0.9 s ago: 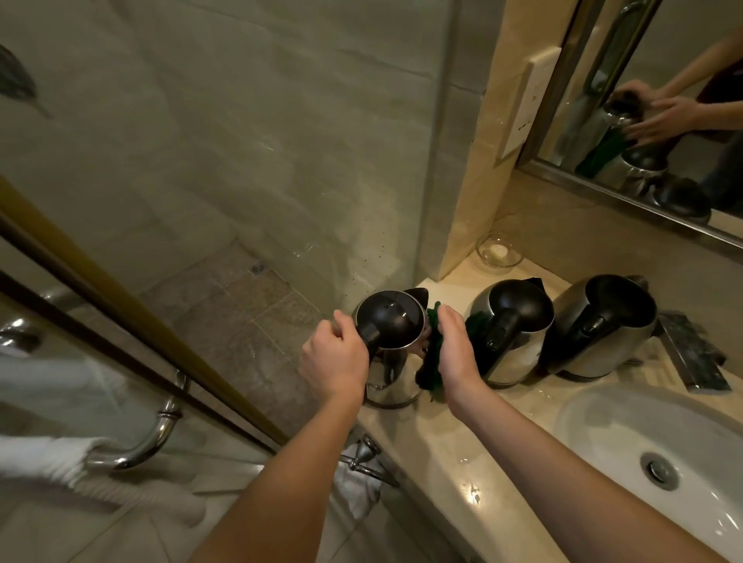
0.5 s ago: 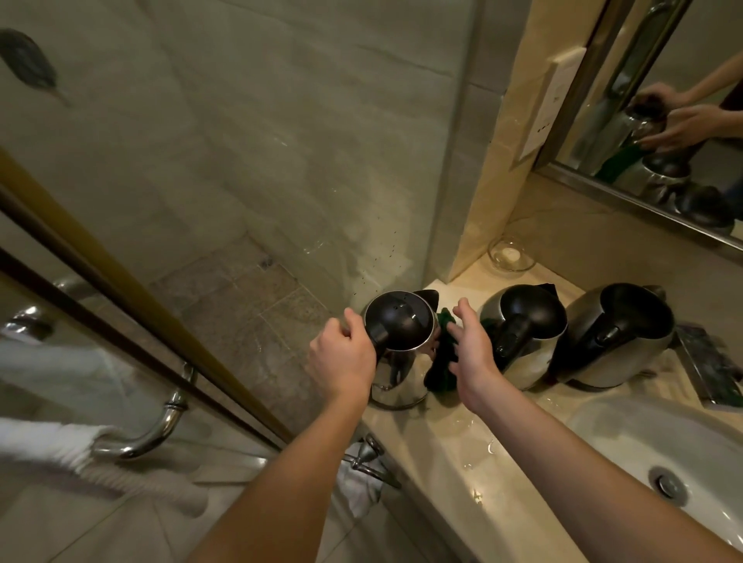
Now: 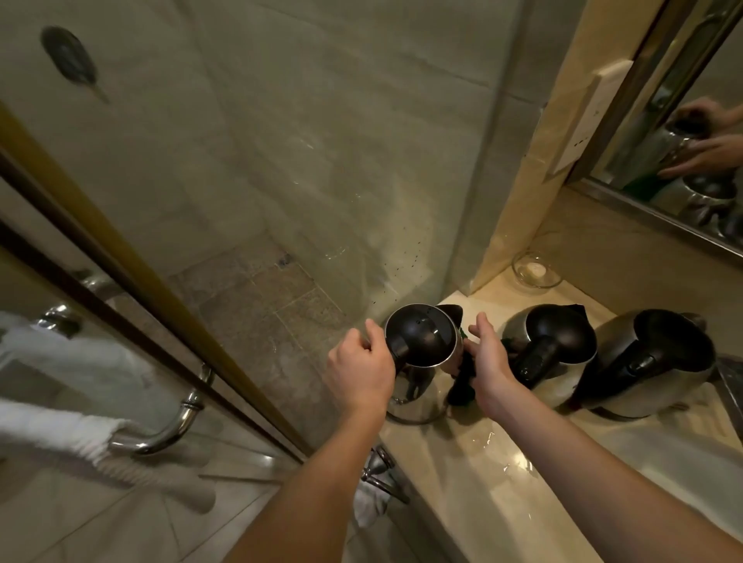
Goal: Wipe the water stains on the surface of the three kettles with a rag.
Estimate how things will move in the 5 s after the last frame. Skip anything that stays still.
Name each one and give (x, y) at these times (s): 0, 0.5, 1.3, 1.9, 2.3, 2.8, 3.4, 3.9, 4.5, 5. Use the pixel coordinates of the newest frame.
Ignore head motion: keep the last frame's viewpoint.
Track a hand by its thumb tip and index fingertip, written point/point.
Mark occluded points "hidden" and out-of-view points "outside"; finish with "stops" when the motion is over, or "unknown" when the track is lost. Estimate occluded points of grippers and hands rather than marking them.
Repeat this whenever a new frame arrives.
dark green rag: (462, 377) (447, 318) (421, 314) (408, 311) (407, 322) (394, 325) (400, 315) (438, 329) (442, 348) (483, 493)
shiny steel kettle with black lid: (420, 362) (425, 368) (427, 371) (428, 370) (428, 372) (428, 371) (426, 374) (414, 384) (416, 386) (424, 385)
left hand: (367, 316)/(376, 352) (371, 318)/(374, 353) (370, 316)/(375, 353) (369, 314)/(378, 349) (372, 313)/(375, 350) (374, 310)/(375, 347) (375, 306)/(377, 342) stops
right hand: (477, 314)/(462, 331) (483, 285)/(458, 302) (461, 268)/(433, 296) (437, 249)/(406, 288) (422, 270)/(406, 310) (393, 267)/(378, 315) (405, 271)/(388, 299) (408, 399)/(418, 337) (431, 412)/(443, 355) (505, 466)/(517, 428)

